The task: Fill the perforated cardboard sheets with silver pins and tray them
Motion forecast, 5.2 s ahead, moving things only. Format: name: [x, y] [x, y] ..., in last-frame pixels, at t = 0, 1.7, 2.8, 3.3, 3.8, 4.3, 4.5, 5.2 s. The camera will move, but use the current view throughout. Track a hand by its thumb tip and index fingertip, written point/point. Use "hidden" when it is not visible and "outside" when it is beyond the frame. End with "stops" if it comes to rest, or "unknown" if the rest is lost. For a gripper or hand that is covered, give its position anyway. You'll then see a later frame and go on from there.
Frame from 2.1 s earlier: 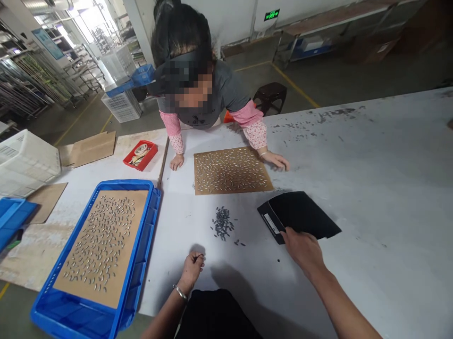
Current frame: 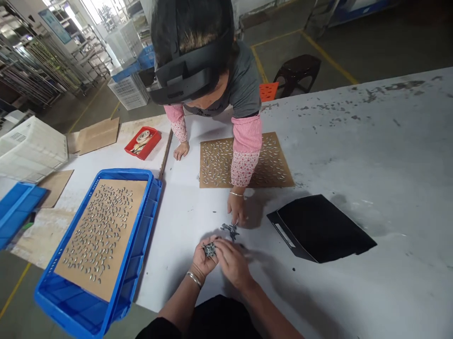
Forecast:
handful of silver pins: [210, 250] [139, 296] [101, 309] [106, 307] [109, 301] stops
left hand: [210, 238]/[214, 237] [140, 277]/[141, 281] [106, 291]/[103, 294] [107, 291]/[111, 285] [111, 285]/[113, 282] [109, 285]/[114, 277] [106, 285]/[108, 282] [109, 284]/[111, 282]
right hand: [221, 247]/[215, 242] [131, 268]/[141, 266] [121, 272]/[132, 271] [121, 259]/[129, 256] [118, 275]/[126, 276] [119, 261]/[126, 257] [111, 291]/[116, 289] [125, 288]/[123, 290]

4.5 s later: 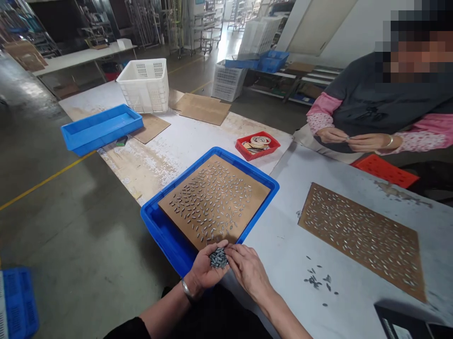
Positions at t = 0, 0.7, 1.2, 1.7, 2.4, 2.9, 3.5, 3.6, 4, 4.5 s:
handful of silver pins: [219, 258] [219, 259] [221, 260] [222, 263] [216, 257] [210, 252] [212, 252] [212, 254] [214, 255] [220, 264]
left hand: [221, 244]/[224, 243] [220, 245]/[225, 245] [220, 246]/[226, 245] [222, 248]/[231, 248] [216, 243]/[221, 243] [210, 239]/[216, 238] [211, 240]/[217, 238] [211, 240]/[218, 238] [215, 243]/[221, 240] [225, 250]/[227, 249]
right hand: [229, 254]/[224, 253] [234, 259]/[227, 258] [236, 255]/[235, 258] [249, 252]/[252, 256] [243, 225]/[243, 229] [240, 218]/[241, 222] [240, 219]/[240, 221] [238, 219]/[237, 220] [238, 236]/[237, 235] [240, 220]/[237, 221]

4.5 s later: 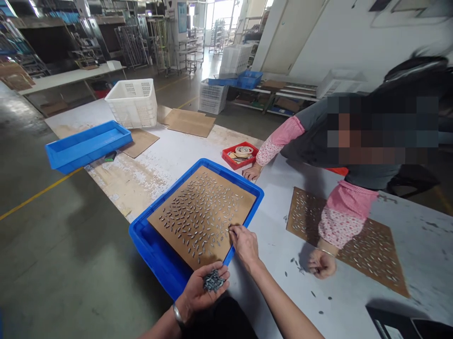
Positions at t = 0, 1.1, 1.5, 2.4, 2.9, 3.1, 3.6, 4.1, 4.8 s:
handful of silver pins: [213, 281] [241, 285] [242, 281] [215, 284] [213, 284] [208, 280] [200, 272] [209, 279] [205, 281]
left hand: [216, 264]/[219, 263] [241, 271]/[244, 269] [240, 265]/[248, 268] [216, 262]/[222, 269] [218, 268]/[220, 273] [213, 265]/[217, 268] [204, 257]/[208, 258] [211, 263]/[215, 265] [207, 265]/[211, 265]
right hand: [230, 231]/[229, 232] [284, 244]/[278, 245] [278, 240]/[272, 241] [222, 272]/[216, 265] [215, 272]/[217, 278] [215, 253]/[220, 261] [215, 226]/[217, 231] [215, 267]/[212, 268] [215, 271]/[210, 267]

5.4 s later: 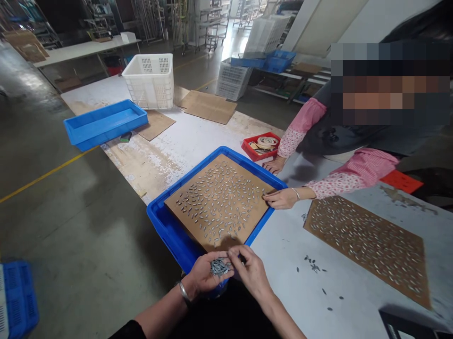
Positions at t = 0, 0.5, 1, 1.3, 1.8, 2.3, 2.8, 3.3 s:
handful of silver pins: [220, 267] [214, 265] [224, 272] [221, 266] [214, 263] [212, 267] [214, 276] [204, 267]
left hand: [224, 254]/[227, 255] [219, 251]/[222, 253] [230, 259]/[233, 262] [228, 253]/[228, 256] [220, 250]/[221, 253] [224, 266]/[226, 258] [218, 261]/[221, 267] [211, 256]/[213, 258]
right hand: [231, 249]/[231, 256] [228, 231]/[227, 234] [233, 267]/[227, 265] [231, 262]/[229, 264] [232, 242]/[229, 241] [221, 266]/[214, 261] [225, 272]/[217, 273] [230, 241]/[228, 241]

